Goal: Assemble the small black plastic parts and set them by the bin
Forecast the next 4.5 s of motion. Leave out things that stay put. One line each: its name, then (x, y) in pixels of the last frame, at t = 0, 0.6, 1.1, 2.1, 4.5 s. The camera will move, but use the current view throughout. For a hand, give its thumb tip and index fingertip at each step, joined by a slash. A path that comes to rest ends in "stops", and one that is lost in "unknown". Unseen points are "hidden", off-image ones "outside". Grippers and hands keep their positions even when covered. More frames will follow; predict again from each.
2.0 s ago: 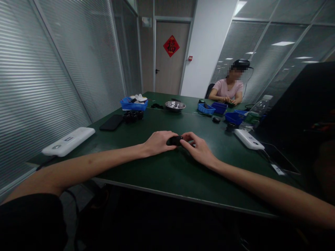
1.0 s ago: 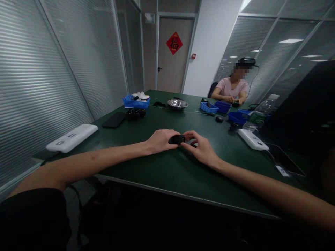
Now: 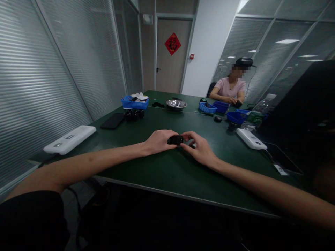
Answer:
right hand: (183, 144)/(182, 137) (182, 143)/(181, 137) (182, 145)/(181, 136) (183, 141)/(183, 135) (186, 140)/(187, 130)

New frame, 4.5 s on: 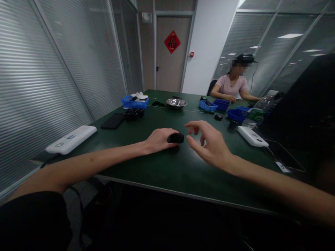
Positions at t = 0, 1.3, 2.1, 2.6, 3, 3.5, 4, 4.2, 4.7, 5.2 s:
right hand: (186, 138)/(186, 128) (183, 143)/(183, 136) (182, 144)/(182, 134) (183, 145)/(181, 138) (183, 144)/(182, 138) (183, 145)/(182, 138) (183, 145)/(182, 139) (183, 144)/(183, 136) (183, 144)/(182, 137) (183, 146)/(181, 139)

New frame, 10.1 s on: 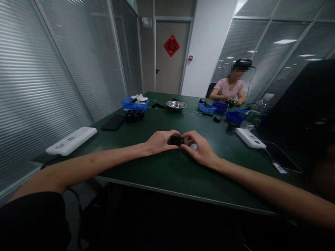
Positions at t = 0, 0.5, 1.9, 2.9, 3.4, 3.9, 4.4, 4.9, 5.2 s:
black plastic mouse body: (176, 140) (176, 140) (176, 139) (176, 141) (176, 140) (171, 133) (171, 136) stops
left hand: (179, 148)/(180, 136) (179, 147)/(180, 137) (178, 146)/(180, 136) (178, 147)/(180, 137) (178, 147)/(180, 137) (177, 138)/(178, 132) (177, 141)/(175, 136) stops
right hand: (183, 145)/(182, 140) (183, 144)/(184, 137) (183, 143)/(183, 136) (182, 146)/(182, 139) (182, 147)/(180, 138) (187, 142)/(189, 131) (183, 146)/(182, 135) (183, 146)/(182, 137) (183, 146)/(182, 139)

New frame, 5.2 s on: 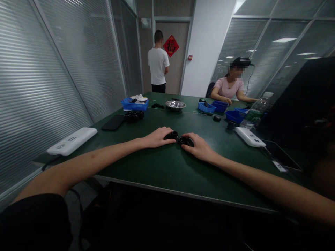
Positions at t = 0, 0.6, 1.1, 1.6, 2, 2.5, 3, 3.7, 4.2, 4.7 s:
black plastic mouse body: (171, 136) (171, 136) (171, 136) (173, 137) (174, 142) (174, 140) (151, 119) (140, 116) stops
black plastic mouse: (230, 125) (230, 125) (230, 125) (230, 125) (230, 125) (230, 125) (230, 125) (230, 125) (231, 125) (203, 128)
left hand: (176, 142)/(175, 137) (177, 142)/(175, 137) (177, 142)/(175, 137) (178, 143)/(177, 140) (179, 147)/(180, 145) (178, 148)/(184, 136) (155, 125)/(155, 117) (144, 120)/(141, 111) (152, 117)/(155, 110) (178, 147)/(181, 137)
right hand: (183, 146)/(181, 138) (183, 146)/(181, 138) (183, 146)/(182, 138) (185, 143)/(183, 133) (184, 144)/(177, 134) (181, 146)/(173, 135) (183, 147)/(176, 131) (183, 146)/(177, 134) (228, 123)/(231, 117) (200, 132)/(199, 126)

